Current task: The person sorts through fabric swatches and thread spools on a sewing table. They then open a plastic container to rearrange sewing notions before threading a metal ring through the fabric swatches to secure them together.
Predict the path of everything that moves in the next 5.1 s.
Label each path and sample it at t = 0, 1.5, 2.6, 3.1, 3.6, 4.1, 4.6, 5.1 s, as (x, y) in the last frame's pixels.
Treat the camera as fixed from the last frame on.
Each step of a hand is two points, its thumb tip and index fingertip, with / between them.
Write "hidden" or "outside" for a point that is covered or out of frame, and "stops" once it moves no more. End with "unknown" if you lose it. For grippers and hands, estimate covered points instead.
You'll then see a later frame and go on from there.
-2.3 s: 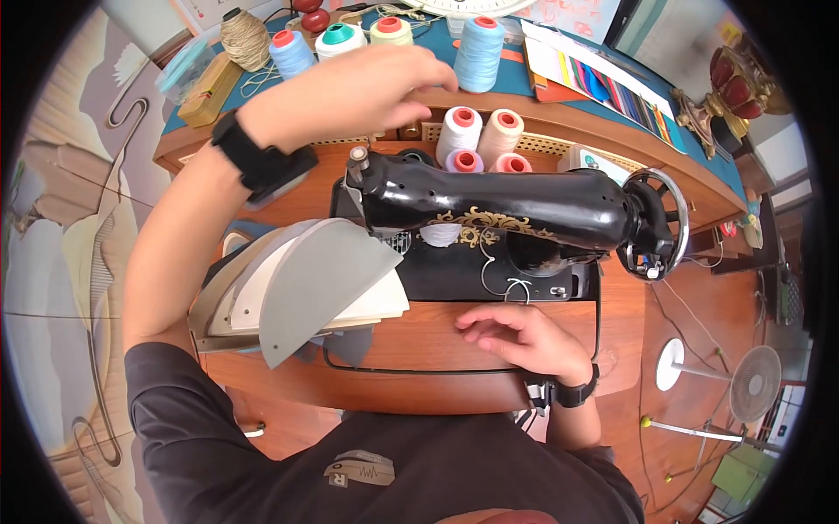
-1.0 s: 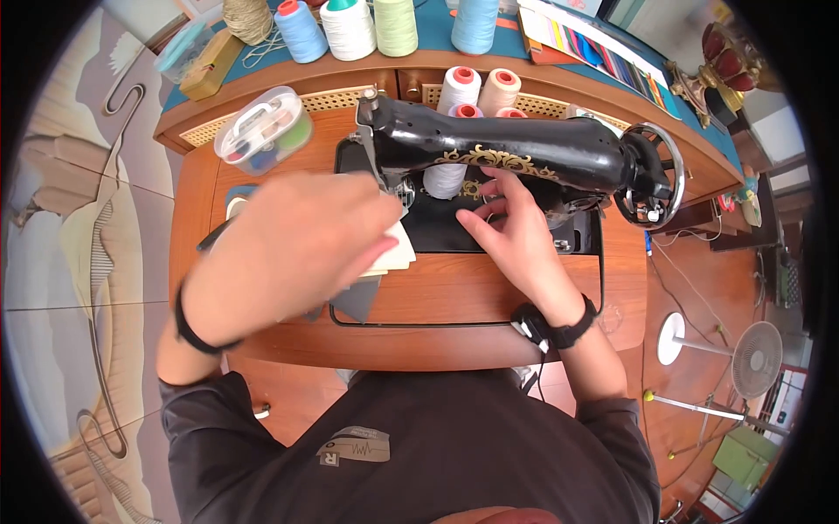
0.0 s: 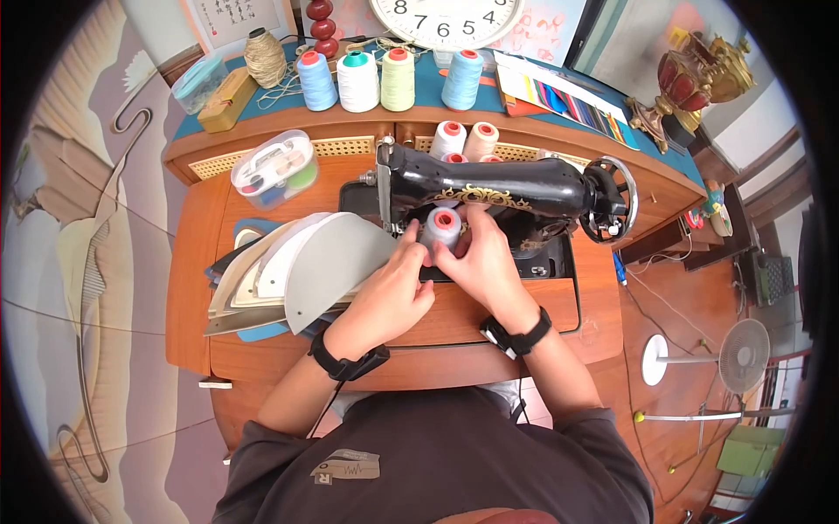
gray thread spool: (442, 233) (493, 85) (483, 86) stops
purple thread spool: (455, 160) (455, 160) (455, 160) (453, 161) (450, 145) (438, 76) (424, 79) (423, 85)
right hand: (438, 245)/(455, 216) (495, 72)/(496, 57) (478, 155)/(444, 147) (469, 160)/(442, 156) (469, 138)/(472, 130) (456, 61)/(473, 53) (430, 62)/(447, 56) (429, 70)/(445, 64)

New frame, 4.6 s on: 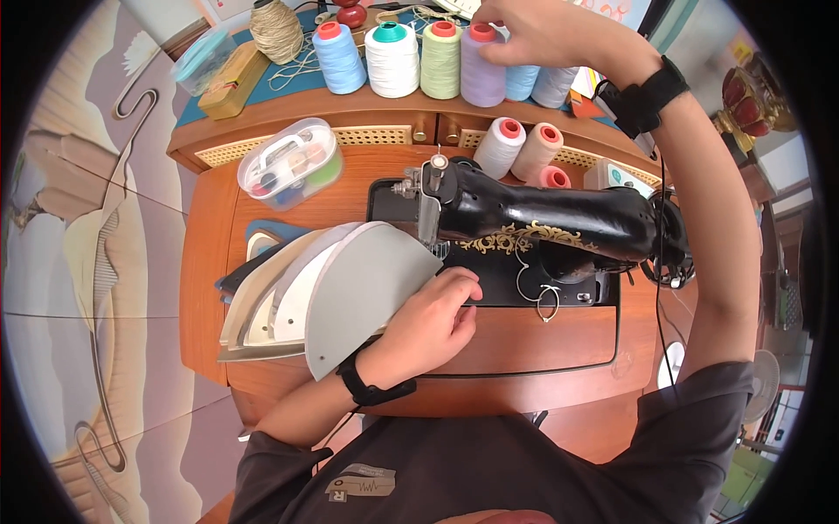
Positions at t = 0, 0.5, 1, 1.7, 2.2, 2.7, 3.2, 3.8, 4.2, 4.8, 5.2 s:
white thread spool with red core: (499, 147) (499, 147) (499, 147) (499, 147) (499, 147) (499, 147) (497, 144) (479, 109) (292, 68) stops
right hand: (494, 47)/(514, 40) (491, 57)/(509, 49) (483, 51)/(487, 30) (491, 41)/(498, 31) (503, 38)/(507, 22) (537, 48)/(516, 25) (519, 147)/(496, 118) (513, 102)/(481, 76) (300, 43)/(292, 26) (287, 60)/(273, 46) (415, 65)/(387, 39)

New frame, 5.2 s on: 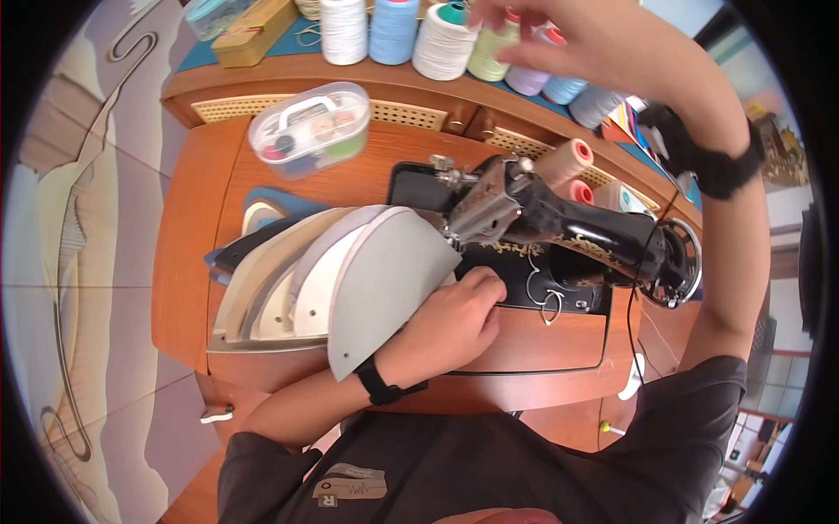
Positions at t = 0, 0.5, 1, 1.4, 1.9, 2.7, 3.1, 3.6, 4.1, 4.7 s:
purple thread spool: (528, 76) (528, 76) (528, 76) (528, 76) (528, 76) (528, 76) (528, 76) (528, 76) (528, 76) (535, 51)
beige thread spool: (564, 161) (565, 164) (623, 142) (648, 149) (639, 147) (570, 94) stops
right hand: (520, 62)/(488, 24) (586, 167)/(584, 137) (654, 146)/(649, 114) (667, 149)/(669, 127) (659, 149)/(661, 127) (602, 93)/(587, 61) (589, 87)/(569, 53) (590, 89)/(576, 51) (559, 46)/(546, 17) (556, 50)/(537, 18)

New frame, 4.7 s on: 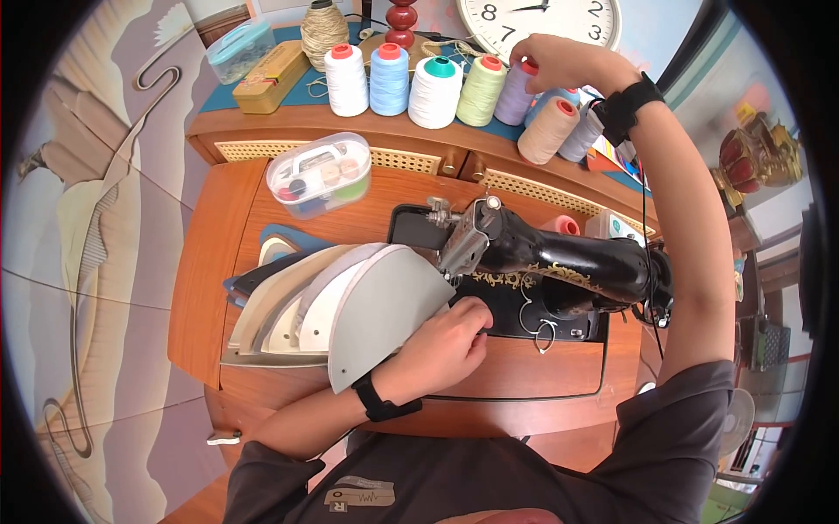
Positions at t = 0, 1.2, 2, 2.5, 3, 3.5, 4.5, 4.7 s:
purple thread spool: (516, 93) (527, 107) stops
beige thread spool: (548, 131) (548, 131) (509, 112) (484, 107) (485, 111) (485, 111) (483, 106) (479, 103)
right hand: (535, 90)/(517, 60) (511, 61)/(513, 39) (533, 109)/(511, 75) (503, 92)/(479, 65) (453, 91)/(430, 57) (453, 80)/(424, 48) (494, 92)/(482, 71) (486, 86)/(474, 66)

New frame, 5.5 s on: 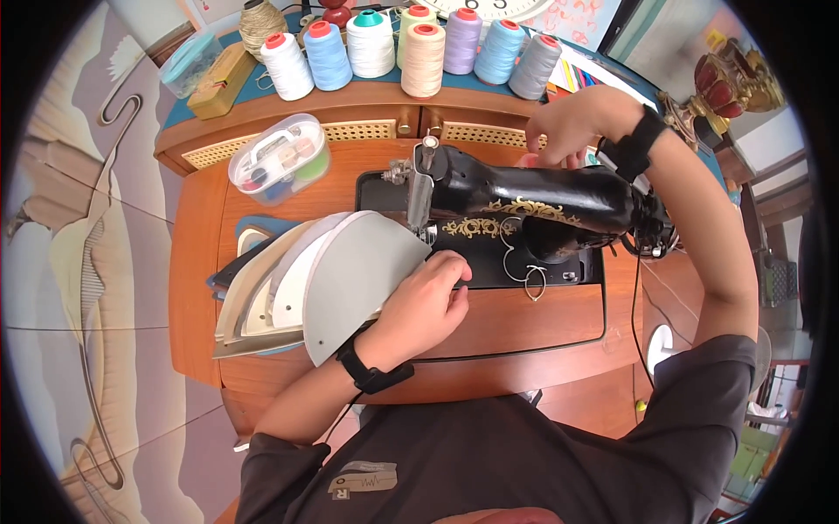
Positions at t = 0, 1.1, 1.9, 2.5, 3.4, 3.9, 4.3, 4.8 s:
pink thread spool: (532, 161) (481, 61) (469, 64) stops
black thread spool: hidden hidden hidden hidden (450, 113) (363, 68) (370, 71) (370, 70)
right hand: (542, 171)/(548, 157) (508, 48)/(501, 43) (491, 40)/(469, 29) (490, 138)/(445, 116) (470, 110)/(432, 93) (378, 54)/(345, 49) (378, 58)/(352, 56) (384, 53)/(348, 45)

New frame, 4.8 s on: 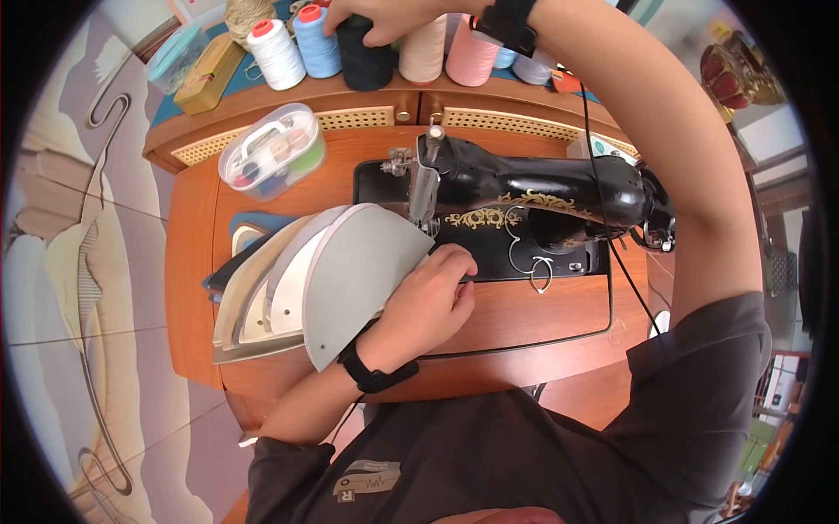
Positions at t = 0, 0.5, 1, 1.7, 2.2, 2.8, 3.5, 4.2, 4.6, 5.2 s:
gray thread spool: (534, 68) (534, 68) (540, 50) (544, 66) (544, 66) (544, 66) (544, 66) hidden hidden hidden
clear plastic sewing box: (271, 152) (271, 152) (271, 152) (271, 152) (271, 152) (276, 152) (260, 176) (494, 311) (490, 311) (489, 306)
left hand: (467, 287)/(469, 272) (467, 287)/(468, 275) (467, 287)/(467, 273) (478, 351)/(483, 337) (326, 324)/(301, 279) (261, 171)/(234, 117) (248, 256)/(198, 165) (485, 359)/(482, 284) (486, 360)/(451, 284) (488, 346)/(455, 273)
right hand: (381, 36)/(341, 29) (528, 1)/outside (555, 43)/(545, 23) (643, 346)/(639, 273) (574, 340)/(576, 302) (557, 378)/(553, 343) (558, 362)/(554, 326) (525, 358)/(545, 281) (513, 366)/(535, 290) (513, 345)/(537, 277)

